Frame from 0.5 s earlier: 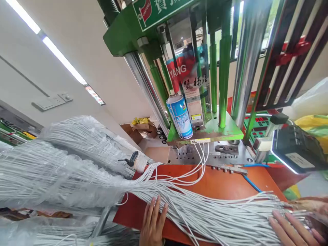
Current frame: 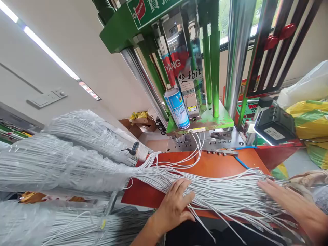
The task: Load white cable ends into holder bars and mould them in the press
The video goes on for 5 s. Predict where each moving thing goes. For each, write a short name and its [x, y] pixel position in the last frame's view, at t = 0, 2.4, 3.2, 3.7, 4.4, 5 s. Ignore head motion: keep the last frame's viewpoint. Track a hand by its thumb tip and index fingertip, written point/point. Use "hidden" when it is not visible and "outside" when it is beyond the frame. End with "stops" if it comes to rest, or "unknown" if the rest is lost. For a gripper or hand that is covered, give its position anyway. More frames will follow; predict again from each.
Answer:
metal holder bar: [222, 152] hidden [213, 158] stops
bunch of four white cables: hidden [212, 183] [204, 178] [206, 174] stops
left hand: [195, 218]/[193, 197] [226, 167]/[225, 179] [216, 162]/[214, 169] [217, 159]/[215, 168] [206, 154]/[204, 160] [206, 154]/[205, 161]

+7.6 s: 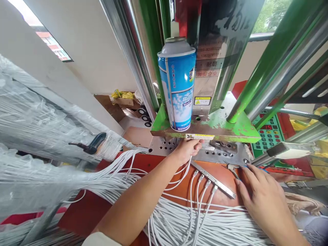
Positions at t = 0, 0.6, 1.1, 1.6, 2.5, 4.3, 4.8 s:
metal holder bar: hidden hidden hidden hidden [207, 129] [223, 166] [223, 166]
bunch of four white cables: [184, 167] [184, 170] [179, 172] [183, 168] [203, 177] [230, 234] outside
left hand: [204, 138]/[202, 143] [203, 137]/[202, 143] [203, 138]/[203, 143] [203, 133]/[203, 142] [209, 157]/[208, 164] [198, 214]/[209, 210] [193, 222]/[202, 218]

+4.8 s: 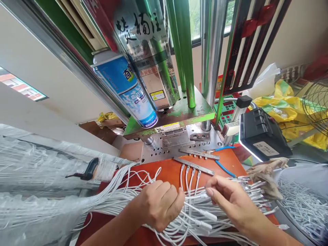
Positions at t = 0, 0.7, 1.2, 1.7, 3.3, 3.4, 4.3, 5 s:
bunch of four white cables: [189, 186] [192, 184] [175, 155] stops
bunch of four white cables: hidden hidden hidden hidden hidden hidden [168, 192] [174, 196]
left hand: [174, 200]/[180, 194] [205, 210]/[195, 196] [181, 139]/[178, 144] [174, 137]/[178, 131] [137, 231]/[140, 213] [128, 235]/[139, 212] [173, 196]/[166, 198] [183, 205]/[184, 177]
right hand: [209, 186]/[209, 193] [204, 165]/[202, 165] unknown

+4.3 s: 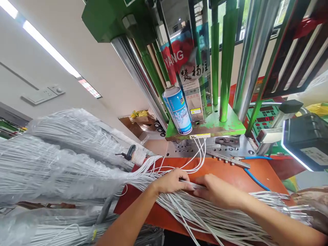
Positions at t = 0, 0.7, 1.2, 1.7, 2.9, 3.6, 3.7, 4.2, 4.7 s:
metal holder bar: [229, 159] [229, 159] [229, 159] [229, 159] [224, 164] [224, 166] [224, 166] [223, 163] [223, 167]
bunch of four white cables: [191, 186] [198, 189] [209, 199] [223, 211] [212, 184] [208, 187] [208, 186] [209, 185] [209, 189]
left hand: [196, 190]/[188, 191] [207, 199]/[209, 174] [204, 231]/[204, 233] [237, 205]/[240, 226] [226, 167]/[221, 177] [222, 169]/[218, 176] [222, 168]/[218, 175] [211, 159]/[213, 168] [213, 162]/[212, 172]
right hand: [194, 196]/[199, 197] [205, 192]/[200, 190] unknown

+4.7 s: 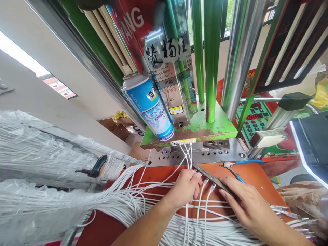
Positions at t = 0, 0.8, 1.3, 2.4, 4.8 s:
bunch of four white cables: [197, 208] [196, 206] [197, 208] [199, 212] [201, 202]
left hand: [201, 171]/[201, 184] [203, 173]/[194, 184] [200, 175]/[191, 184] [207, 196]/[204, 198] [191, 138]/[192, 141]
right hand: [222, 191]/[219, 190] [227, 188]/[220, 181] [226, 193]/[220, 190] [223, 190]/[216, 186] unknown

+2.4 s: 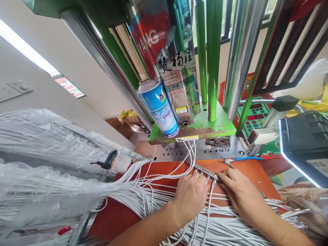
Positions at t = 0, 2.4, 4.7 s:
bunch of four white cables: [189, 157] [187, 153] [208, 217]
bunch of four white cables: [200, 202] [202, 192] [202, 192]
left hand: [208, 188]/[205, 190] [194, 136]/[195, 139] [206, 225]/[220, 214]

